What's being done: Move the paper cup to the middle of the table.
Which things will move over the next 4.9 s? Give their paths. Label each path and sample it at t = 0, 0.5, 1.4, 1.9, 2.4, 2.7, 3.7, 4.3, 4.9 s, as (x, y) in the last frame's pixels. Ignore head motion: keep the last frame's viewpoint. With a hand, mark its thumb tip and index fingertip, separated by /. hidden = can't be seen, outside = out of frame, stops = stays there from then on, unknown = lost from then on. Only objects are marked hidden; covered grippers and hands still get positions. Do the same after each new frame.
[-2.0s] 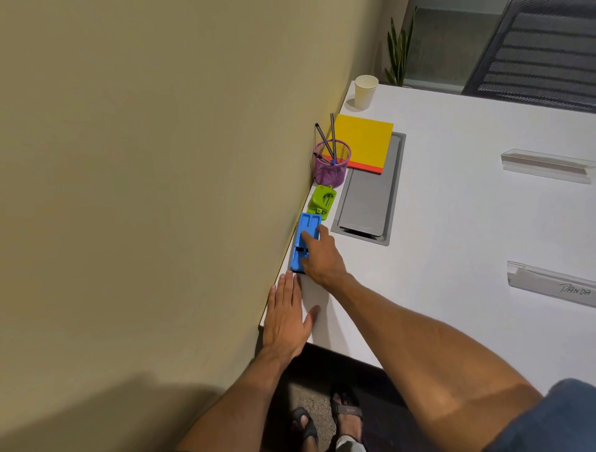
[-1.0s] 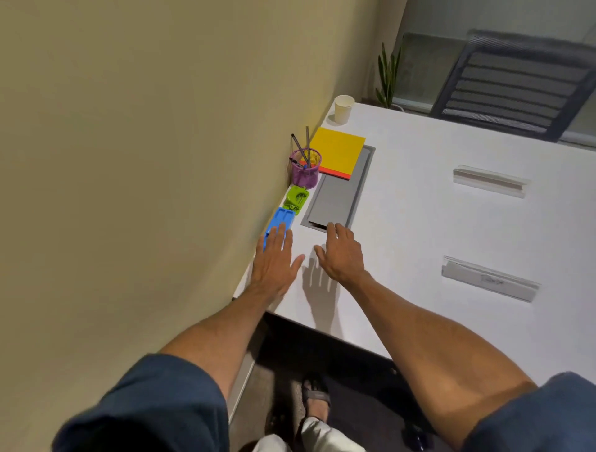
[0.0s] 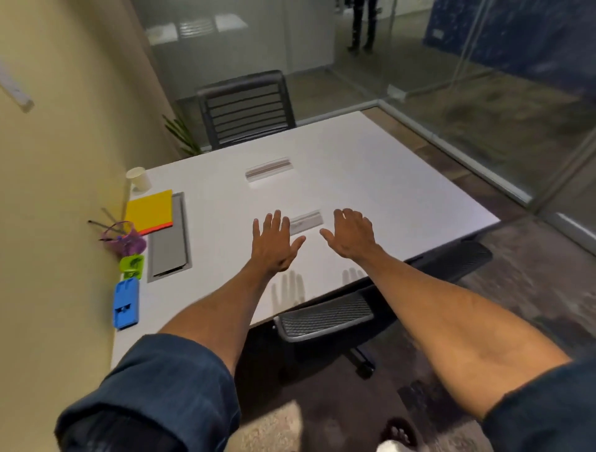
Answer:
left hand: (301, 236)/(284, 218) (451, 197)/(430, 181) (513, 141)/(491, 135) (501, 117)/(479, 114) (456, 94)/(438, 93) (419, 80)/(402, 81) (313, 69)/(301, 74) (251, 68)/(239, 75) (192, 56)/(181, 62)
right hand: (323, 229)/(338, 215) (470, 195)/(482, 187) (524, 150)/(530, 147) (505, 118)/(504, 112) (458, 94)/(457, 87) (422, 80)/(421, 76) (315, 65)/(309, 64) (249, 68)/(240, 69) (193, 63)/(180, 67)

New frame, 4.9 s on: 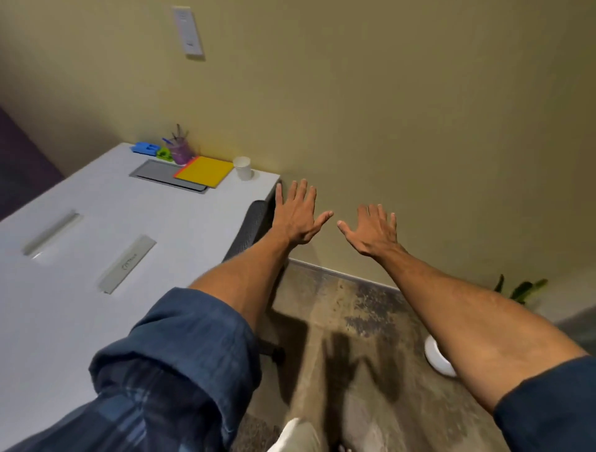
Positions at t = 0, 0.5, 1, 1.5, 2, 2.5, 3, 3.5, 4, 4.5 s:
white paper cup: (242, 162) (242, 162) (242, 162) (242, 162) (233, 163) (176, 180) (147, 197) (162, 204) (174, 212) (178, 217)
white paper cup: (243, 171) (243, 171) (243, 171) (243, 171) (237, 171) (181, 194) (154, 226) (125, 243) stops
left hand: (329, 209)/(310, 186) (249, 168)/(230, 159) (221, 166)/(203, 160) (219, 173)/(203, 168) (224, 188)/(207, 182) (196, 186)/(175, 186) (166, 224)/(148, 226) (138, 241)/(118, 246) stops
right hand: (340, 220)/(361, 208) (270, 166)/(284, 155) (242, 160)/(252, 148) (237, 165)/(238, 149) (236, 168)/(232, 155) (176, 186)/(170, 173) (145, 201)/(139, 188) (162, 210)/(157, 194) (177, 216)/(167, 201) (160, 211)/(160, 196)

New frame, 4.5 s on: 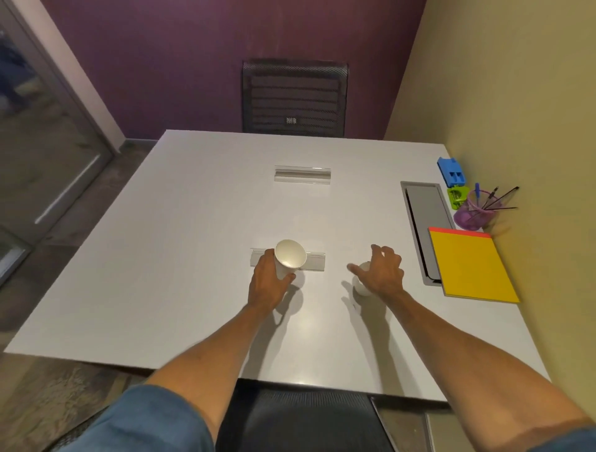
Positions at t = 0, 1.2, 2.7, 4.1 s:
white paper cup: (289, 258) outside (122, 192) (249, 170)
left hand: (293, 275)/(278, 256) outside (82, 180)/(101, 166) (196, 185)/(216, 178)
right hand: (349, 265)/(373, 249) outside (92, 186)/(122, 185) (233, 158)/(253, 164)

